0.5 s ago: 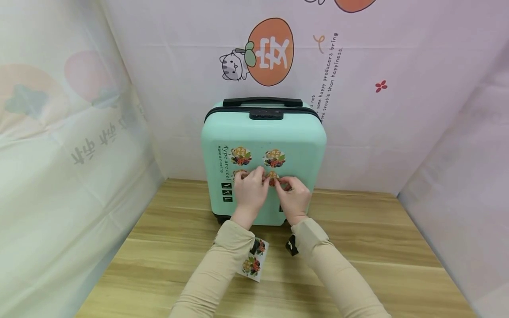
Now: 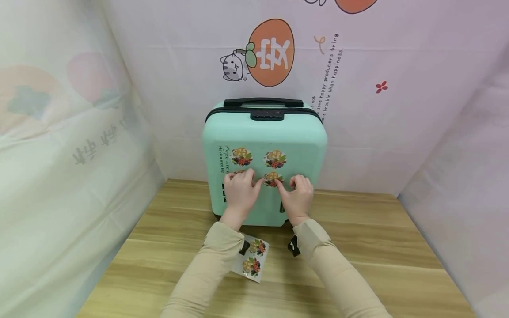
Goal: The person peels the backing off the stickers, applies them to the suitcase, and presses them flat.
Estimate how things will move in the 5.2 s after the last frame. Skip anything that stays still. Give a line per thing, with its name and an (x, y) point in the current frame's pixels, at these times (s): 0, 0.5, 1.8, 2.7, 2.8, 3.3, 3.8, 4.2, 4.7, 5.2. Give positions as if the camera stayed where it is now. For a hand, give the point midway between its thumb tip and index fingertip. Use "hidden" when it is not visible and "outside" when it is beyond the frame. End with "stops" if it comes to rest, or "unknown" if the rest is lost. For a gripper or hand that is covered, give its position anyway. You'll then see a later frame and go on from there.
left hand: (264, 179) (232, 147) (231, 139) stops
right hand: (288, 184) (288, 186) (268, 191) (271, 192) (269, 195) (282, 185) (275, 199) (286, 190) (271, 202) (283, 196)

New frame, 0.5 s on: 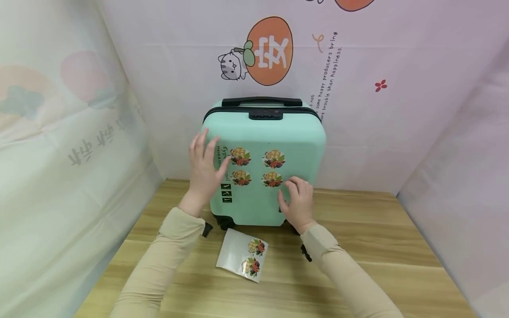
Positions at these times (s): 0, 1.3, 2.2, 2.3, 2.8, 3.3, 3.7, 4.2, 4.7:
right hand: (287, 186) (267, 191) (269, 192) (268, 195) (281, 185) (274, 199) (285, 190) (270, 202) (282, 195)

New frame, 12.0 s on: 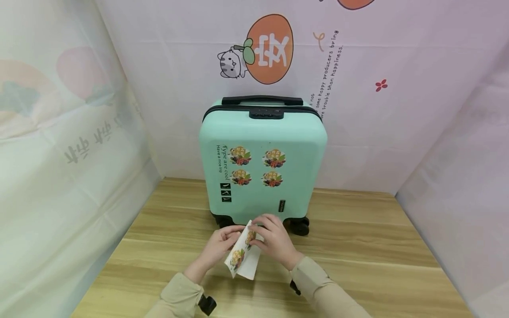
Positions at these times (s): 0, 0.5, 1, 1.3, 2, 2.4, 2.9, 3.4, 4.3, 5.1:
floral sticker: (251, 238) (250, 244) (251, 248) (251, 248) (250, 248) (246, 249) (251, 250) (255, 242) (261, 227) (254, 233)
white sticker backing sheet: (244, 250) (244, 254) (243, 258) (244, 257) (242, 255) (241, 254) (241, 254) (242, 251) (239, 253) (236, 256)
left hand: (249, 231) (249, 235) (249, 237) (249, 236) (248, 235) (246, 233) (244, 236) (242, 237) (235, 233) (254, 228)
right hand: (254, 237) (252, 242) (251, 244) (253, 245) (252, 245) (252, 246) (255, 248) (265, 240) (272, 225) (264, 228)

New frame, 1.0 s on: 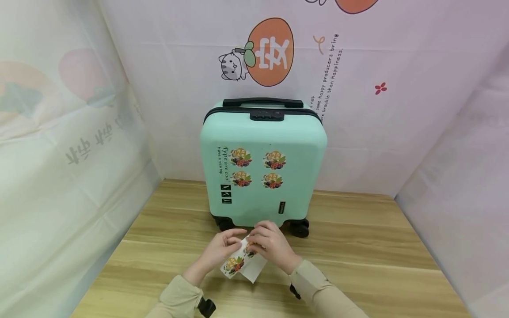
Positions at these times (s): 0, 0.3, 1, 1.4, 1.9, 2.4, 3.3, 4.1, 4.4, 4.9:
floral sticker: (251, 249) (251, 249) (250, 249) (246, 250) (251, 251) (255, 243) (261, 228) (254, 234) (254, 232) (247, 218)
left hand: (249, 238) (249, 237) (248, 236) (246, 235) (244, 237) (242, 238) (235, 235) (254, 230) (251, 228) (246, 215)
right hand: (252, 246) (253, 246) (252, 246) (252, 247) (255, 249) (265, 241) (272, 227) (264, 229) (272, 218) (258, 215)

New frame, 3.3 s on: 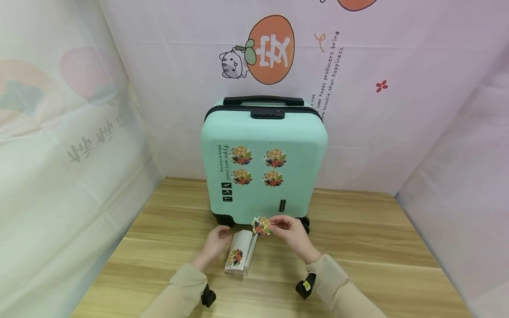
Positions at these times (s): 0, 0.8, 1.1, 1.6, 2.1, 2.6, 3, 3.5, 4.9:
floral sticker: (262, 226) (254, 232) (254, 230) (248, 216) (243, 201) (243, 199) stops
white sticker backing sheet: (239, 253) (228, 254) stops
left hand: (236, 233) (254, 228) (252, 226) (247, 213) (243, 199) stops
right hand: (273, 225) (265, 227) (273, 216) (259, 213) (253, 201) (252, 197) stops

